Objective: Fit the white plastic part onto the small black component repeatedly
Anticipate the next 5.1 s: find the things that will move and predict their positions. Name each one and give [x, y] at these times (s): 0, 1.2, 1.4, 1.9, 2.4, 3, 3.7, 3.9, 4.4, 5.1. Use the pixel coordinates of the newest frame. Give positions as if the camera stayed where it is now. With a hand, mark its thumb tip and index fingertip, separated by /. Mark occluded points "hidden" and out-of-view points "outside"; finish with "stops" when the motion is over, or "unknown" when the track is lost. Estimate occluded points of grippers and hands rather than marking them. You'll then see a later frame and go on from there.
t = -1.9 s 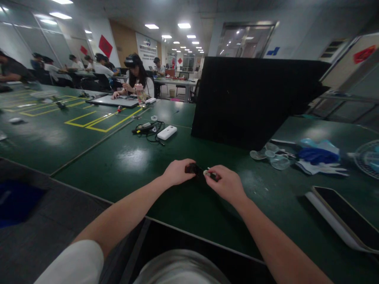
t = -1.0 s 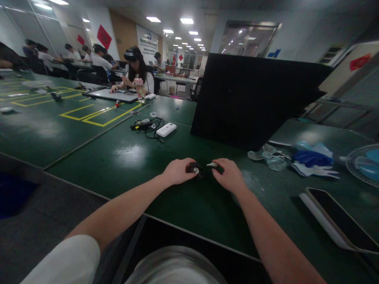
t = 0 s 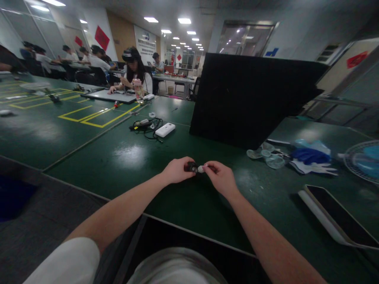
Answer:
small black plastic housing: [191, 167] [180, 162] [166, 158] [145, 150] [173, 146] [229, 178] [193, 166] [194, 169] stops
white round gear: [194, 169] [182, 163] [168, 158] [150, 155] hidden hidden [209, 170] [199, 168] stops
white plastic spindle part: [201, 169] [188, 165] [174, 159] [155, 154] [183, 168] [228, 190] [232, 185] [234, 184] [237, 181] [228, 178]
left hand: [194, 174]/[194, 163] [182, 169]/[183, 157] [166, 163]/[169, 153] [142, 153]/[149, 144] [176, 149]/[172, 142] [231, 182]/[228, 171] [193, 170]/[195, 159] [199, 175]/[200, 165] [199, 176]/[201, 165] [196, 171]/[197, 161]
right hand: [204, 168]/[204, 167] [217, 162]/[219, 179] [218, 162]/[220, 179] [217, 162]/[218, 178] [224, 158]/[224, 175] [249, 152]/[234, 162] [209, 172]/[206, 169] [202, 171]/[200, 171] [202, 173]/[197, 171] [242, 189]/[234, 184]

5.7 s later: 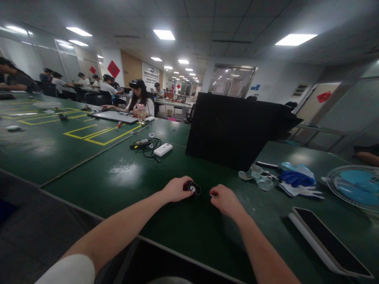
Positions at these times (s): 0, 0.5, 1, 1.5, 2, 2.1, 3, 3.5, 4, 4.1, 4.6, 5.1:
small black plastic housing: [192, 189] [191, 189] [187, 188] [137, 171] [125, 160] [137, 160] [200, 175] [185, 184] [187, 189] [187, 189] [188, 191] [191, 189]
white round gear: [192, 189] [193, 190] [188, 189] [165, 182] [143, 176] [143, 176] [143, 176] [198, 207] [193, 189] [192, 191] [191, 195] [192, 196]
white plastic spindle part: [212, 196] [199, 189] [195, 189] [145, 171] [212, 202] [212, 202] [212, 202] [212, 202] [212, 202] [212, 202] [212, 202] [215, 196]
left hand: [192, 193]/[193, 183] [193, 195]/[193, 184] [187, 194]/[188, 183] [134, 175]/[142, 167] [129, 162]/[126, 155] [139, 160]/[137, 155] [202, 176]/[199, 171] [185, 189]/[187, 178] [188, 197]/[193, 186] stops
right hand: [212, 197]/[209, 195] [202, 186]/[201, 184] [211, 181]/[207, 182] [211, 181]/[206, 189] [211, 181]/[207, 190] [211, 181]/[207, 190] [219, 181]/[214, 184] [200, 208]/[195, 203] [195, 191]/[192, 187] [195, 192]/[190, 187] [198, 192]/[195, 188] [223, 219]/[214, 214]

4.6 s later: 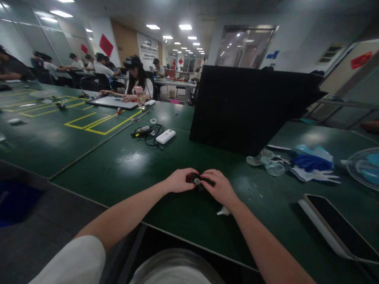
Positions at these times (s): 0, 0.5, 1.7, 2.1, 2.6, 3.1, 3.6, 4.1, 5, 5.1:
white plastic spindle part: [224, 211] [225, 206] [206, 178] [207, 177] [205, 178] [206, 179] stops
right hand: [203, 181]/[201, 177] [229, 207]/[221, 203] [205, 181]/[203, 177] [208, 178]/[206, 179] [205, 177]/[206, 179] [212, 173]/[215, 185] [229, 165]/[224, 181] [235, 164]/[227, 181] [235, 162]/[231, 179] [234, 162]/[230, 179]

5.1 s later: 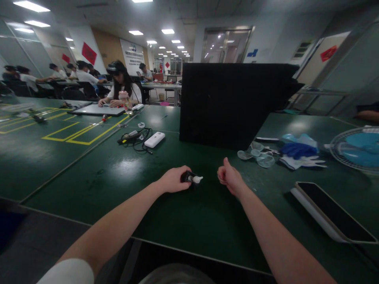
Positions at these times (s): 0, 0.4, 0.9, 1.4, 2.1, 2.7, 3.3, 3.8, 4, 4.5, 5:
small black plastic housing: [187, 177] [188, 179] [188, 177] [183, 177] [138, 161] [134, 159] stops
white round gear: [190, 178] [191, 180] [191, 178] [187, 179] [143, 165] [141, 170] stops
white plastic spindle part: [197, 180] [199, 181] [199, 180] [193, 181] [148, 163] [165, 163] stops
left hand: [190, 184]/[192, 174] [191, 185]/[193, 175] [190, 185]/[193, 175] [184, 183]/[189, 174] [135, 165]/[143, 157] [132, 163]/[137, 154] [132, 163]/[136, 153] [132, 163]/[137, 153] [132, 163]/[136, 153] [135, 163]/[134, 152] [137, 161]/[133, 151]
right hand: [224, 158]/[222, 176] [223, 160]/[223, 178] [222, 159]/[222, 178] [222, 159]/[222, 178] [220, 161]/[220, 178] stops

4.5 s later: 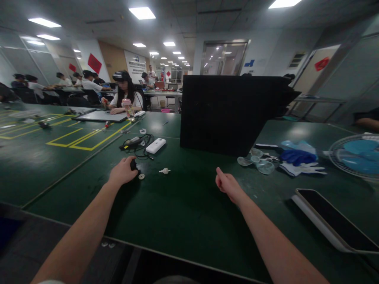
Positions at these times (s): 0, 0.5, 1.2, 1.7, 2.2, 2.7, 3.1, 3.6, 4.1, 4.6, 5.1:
small black plastic housing: [134, 166] [134, 165] [141, 162] [168, 162] [211, 180] [176, 171] [183, 174] [186, 183] [187, 184] [188, 183] [189, 181]
white round gear: [142, 176] [142, 176] [142, 176] [160, 180] [179, 184] [198, 187] [201, 188] [210, 184] [193, 183] [192, 184] [190, 181]
white plastic spindle part: [165, 171] [165, 171] [165, 171] [165, 171] [165, 171] [165, 171] [165, 171] [165, 171] [182, 177] [200, 182] [217, 187]
left hand: [136, 169]/[135, 158] [138, 167]/[134, 157] [145, 161]/[140, 155] [172, 162]/[170, 156] [215, 183]/[212, 172] [178, 170]/[176, 164] [184, 179]/[183, 166] [184, 187]/[188, 174] [190, 190]/[192, 177] [191, 188]/[191, 177] [189, 187]/[190, 175]
right hand: [216, 168]/[218, 185] [217, 168]/[218, 185] [216, 167]/[217, 185] [217, 168]/[218, 185] [219, 166]/[219, 185] [190, 190]/[193, 180] [202, 191]/[197, 189] [211, 185]/[209, 180] [195, 187]/[191, 185] [201, 183]/[195, 179] [219, 191]/[213, 185]

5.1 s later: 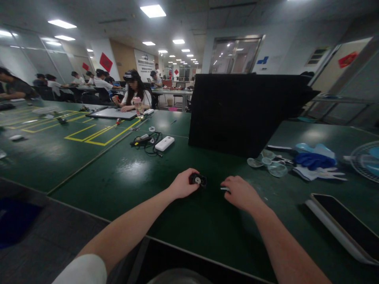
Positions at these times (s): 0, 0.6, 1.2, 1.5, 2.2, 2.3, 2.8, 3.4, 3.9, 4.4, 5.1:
small black plastic housing: [198, 181] [198, 185] [198, 185] [198, 186] [165, 170] [154, 165] [167, 166] [183, 167] [220, 184] [193, 176] [197, 187]
white round gear: [198, 181] [201, 186] [200, 186] [201, 187] [166, 170] [154, 166] hidden hidden hidden [202, 195] [200, 188]
white plastic spindle part: [226, 189] [209, 185] [207, 188] [207, 188] [173, 171] [161, 166] [148, 166] [182, 181] [218, 197] hidden hidden
left hand: [197, 186]/[199, 175] [201, 192]/[203, 180] [201, 192]/[203, 181] [202, 193]/[203, 181] [167, 174]/[167, 165] [155, 170]/[155, 161] [134, 167]/[139, 160] [184, 171]/[182, 163] [220, 188]/[218, 178] [194, 180]/[194, 168] [200, 193]/[201, 181]
right hand: [227, 192]/[221, 185] [211, 186]/[210, 183] [209, 188]/[209, 186] [209, 187]/[213, 192] [219, 177]/[221, 192] [218, 178]/[220, 192] [216, 178]/[219, 192] [222, 174]/[223, 189] [240, 167]/[230, 179] [204, 197]/[202, 196] [207, 192]/[204, 189]

